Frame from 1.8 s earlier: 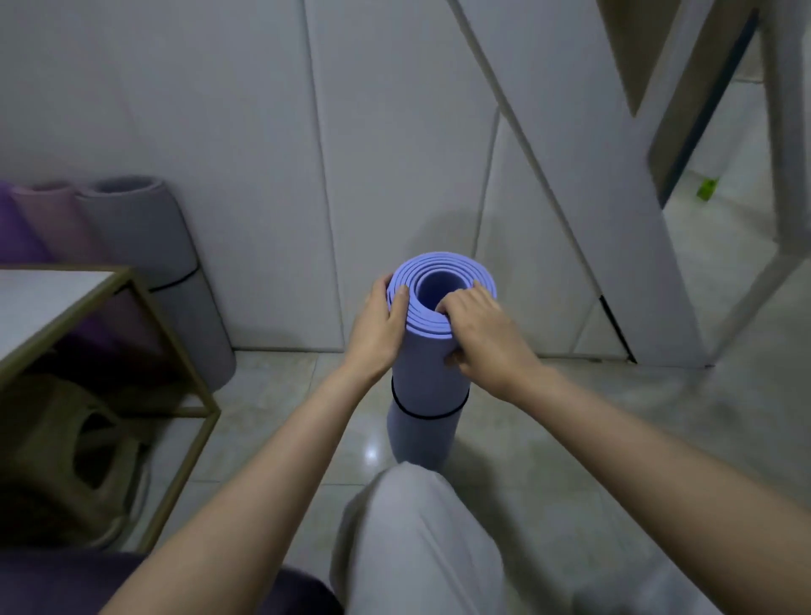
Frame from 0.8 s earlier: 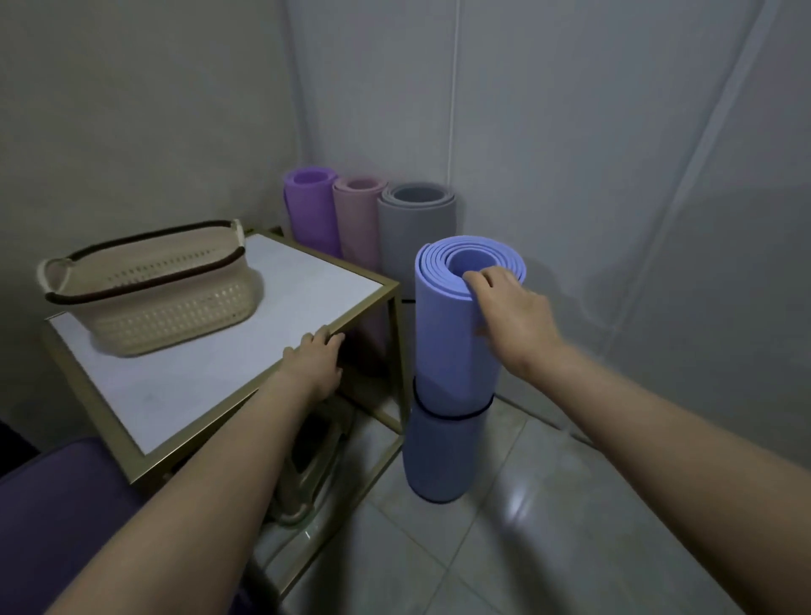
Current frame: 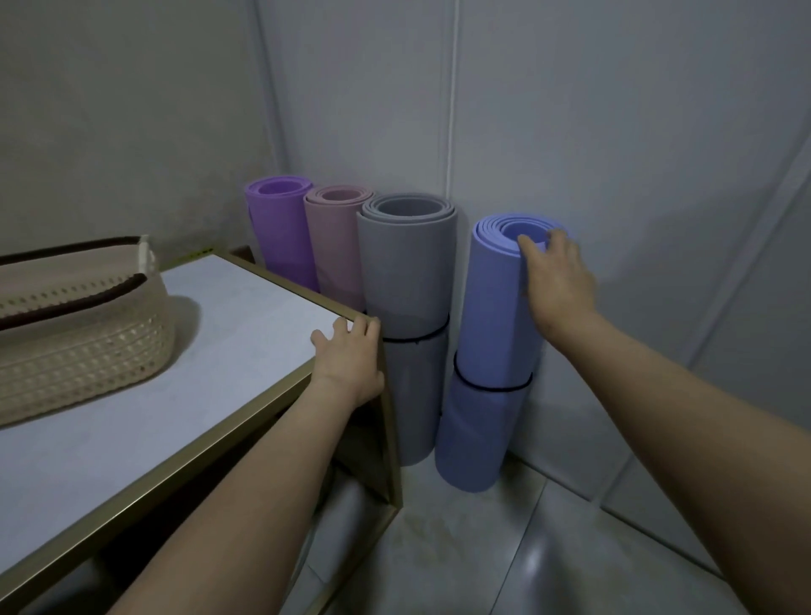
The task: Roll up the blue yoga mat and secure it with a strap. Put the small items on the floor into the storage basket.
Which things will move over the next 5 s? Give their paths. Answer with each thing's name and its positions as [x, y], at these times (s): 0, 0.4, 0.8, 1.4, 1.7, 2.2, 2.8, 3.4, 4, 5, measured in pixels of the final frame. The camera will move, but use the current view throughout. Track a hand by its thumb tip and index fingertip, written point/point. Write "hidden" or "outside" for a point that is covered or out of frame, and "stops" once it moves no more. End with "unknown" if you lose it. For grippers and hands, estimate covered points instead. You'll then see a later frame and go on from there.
left hand: [377, 364]/[373, 313] [386, 360]/[375, 315] [380, 374]/[378, 316] [525, 479]/[531, 430] outside outside outside outside unknown
right hand: [544, 277]/[532, 236] [526, 276]/[514, 236] [534, 294]/[522, 241] [730, 463]/[689, 405] outside outside unknown

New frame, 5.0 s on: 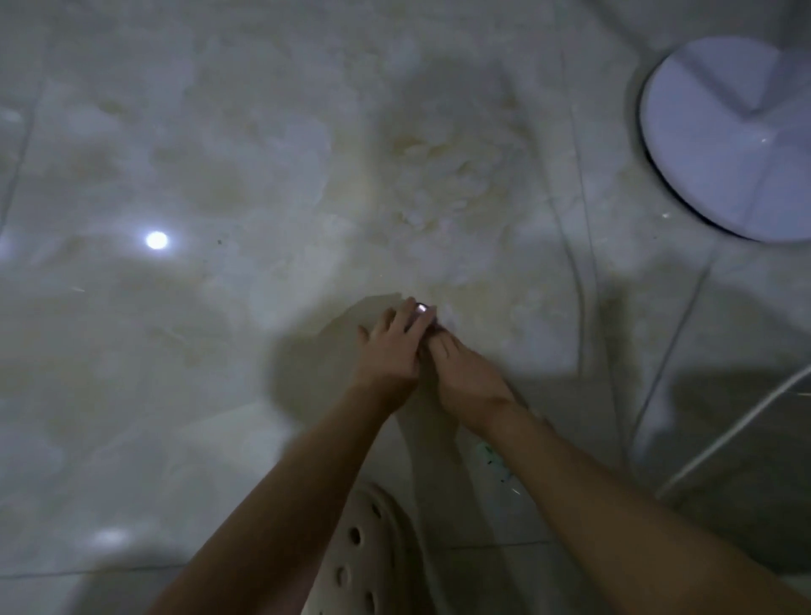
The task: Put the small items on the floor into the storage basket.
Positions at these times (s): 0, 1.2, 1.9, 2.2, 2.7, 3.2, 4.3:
small round red patterned tin: [423, 316] [480, 408] [491, 387] [482, 377] [510, 380] [485, 388] [379, 390]
left hand: [417, 342]/[429, 302] [443, 399]/[448, 368] [432, 360]/[431, 369] [431, 329]/[435, 333] [472, 390]/[463, 326] [462, 380]/[443, 343] [387, 342]/[389, 334]
right hand: [435, 352]/[419, 323] [554, 497]/[579, 469] [456, 375]/[467, 330] [445, 368]/[449, 305] [479, 356]/[511, 331] [448, 368]/[466, 331] [384, 368]/[382, 312]

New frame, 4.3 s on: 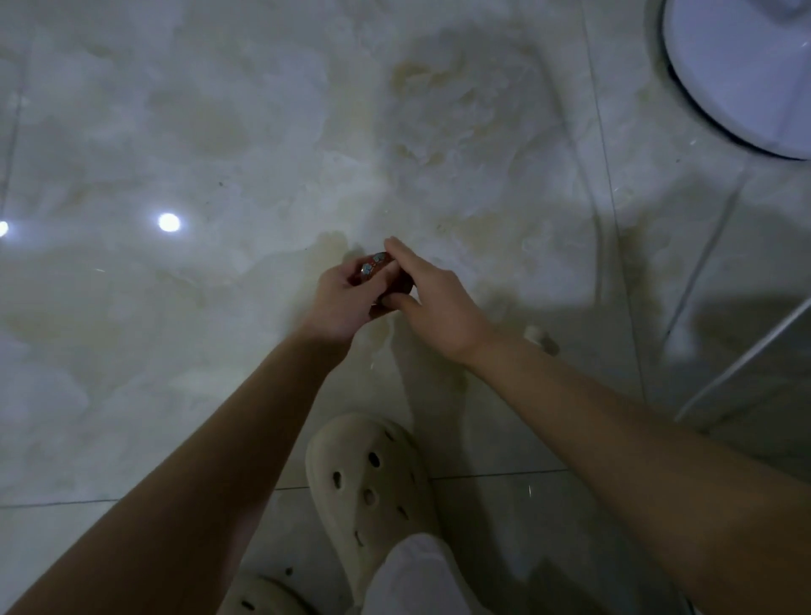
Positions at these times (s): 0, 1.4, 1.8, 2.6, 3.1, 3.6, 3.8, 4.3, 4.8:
small round red patterned tin: [379, 274] [396, 300] [365, 305] outside hidden hidden hidden hidden hidden
small green tube with white cap: [535, 340] [535, 340] [497, 355] hidden hidden hidden hidden hidden hidden
left hand: [392, 267]/[395, 263] [408, 284]/[406, 287] [380, 303]/[360, 295] outside unknown
right hand: [390, 293]/[386, 238] [495, 282]/[509, 252] [485, 352]/[514, 344] outside/[12, 162] unknown

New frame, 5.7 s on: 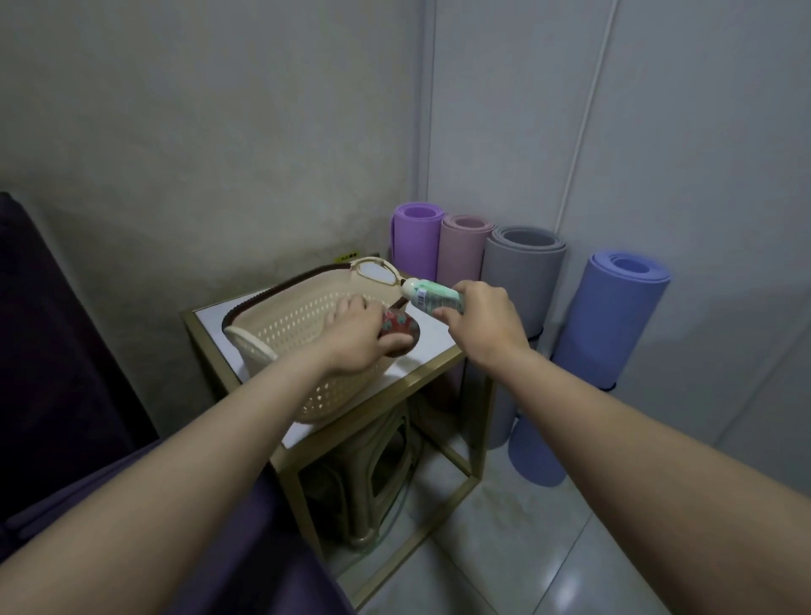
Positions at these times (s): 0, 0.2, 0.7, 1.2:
small round red patterned tin: [398, 331] [333, 282] hidden hidden
small green tube with white cap: [433, 298] [429, 289] [383, 291] hidden
left hand: [409, 330]/[384, 307] [348, 287]/[320, 270] [351, 351]/[343, 340] [309, 346]/[314, 330]
right hand: [435, 303]/[444, 294] [430, 295]/[440, 284] [396, 298]/[402, 290] [373, 337]/[360, 329]

